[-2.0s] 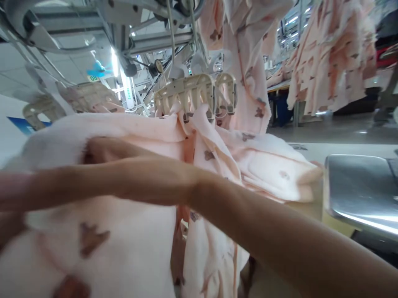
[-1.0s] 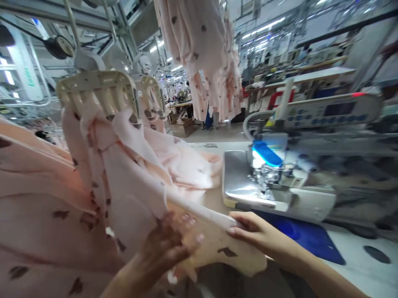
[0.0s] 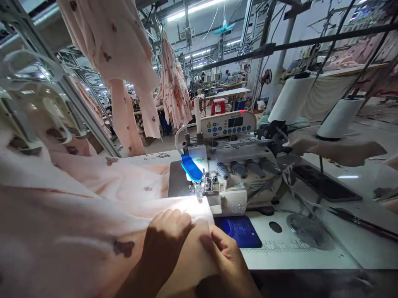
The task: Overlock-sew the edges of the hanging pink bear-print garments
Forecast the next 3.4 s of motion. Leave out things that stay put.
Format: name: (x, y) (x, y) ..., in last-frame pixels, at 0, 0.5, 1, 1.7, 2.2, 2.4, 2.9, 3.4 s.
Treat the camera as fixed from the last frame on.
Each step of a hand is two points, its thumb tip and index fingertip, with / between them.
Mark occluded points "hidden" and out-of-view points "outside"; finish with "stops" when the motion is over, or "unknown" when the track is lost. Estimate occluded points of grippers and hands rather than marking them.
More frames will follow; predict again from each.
pink bear-print garment: (93, 232) (104, 230) (108, 224) (114, 236) (117, 237) (112, 240) (118, 232) (124, 216)
left hand: (191, 216)/(186, 228) (186, 205)/(185, 213) (190, 195)/(188, 198) (204, 267)/(214, 255) (209, 273)/(216, 268) (209, 272)/(217, 271) (198, 244)/(207, 228) (181, 218)/(197, 198)
right hand: (201, 232)/(197, 241) (205, 223)/(205, 204) (206, 209)/(204, 199) (208, 261)/(215, 282) (229, 280)/outside (231, 272)/(220, 262) (226, 245)/(216, 246) (213, 213)/(206, 208)

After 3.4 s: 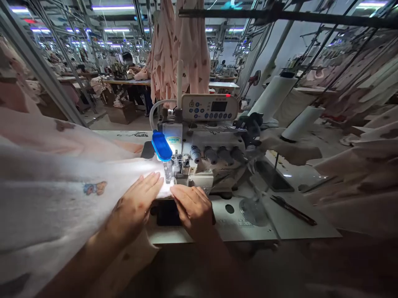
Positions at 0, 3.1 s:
pink bear-print garment: (72, 195) outside

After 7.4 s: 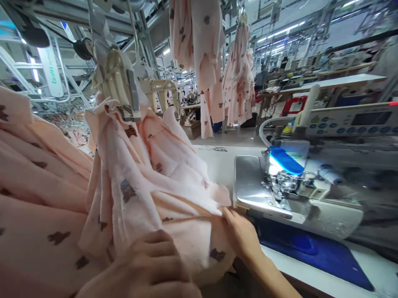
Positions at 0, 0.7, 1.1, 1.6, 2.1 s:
pink bear-print garment: (134, 207) (168, 181) (182, 178) (174, 176) (181, 169)
right hand: (228, 217)/(221, 214) (301, 203)/(299, 203) (306, 215)/(283, 216) (267, 210)/(263, 215) (292, 215)/(279, 214)

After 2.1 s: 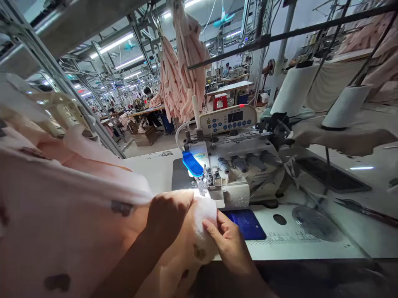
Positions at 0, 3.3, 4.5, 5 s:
pink bear-print garment: (81, 219) (79, 217) (91, 222) (113, 221)
left hand: (188, 197)/(183, 209) (160, 198)/(159, 202) (151, 174)/(149, 172) (189, 190)/(185, 197)
right hand: (204, 218)/(201, 217) (179, 237)/(169, 240) (184, 223)/(180, 233) (202, 214)/(202, 218)

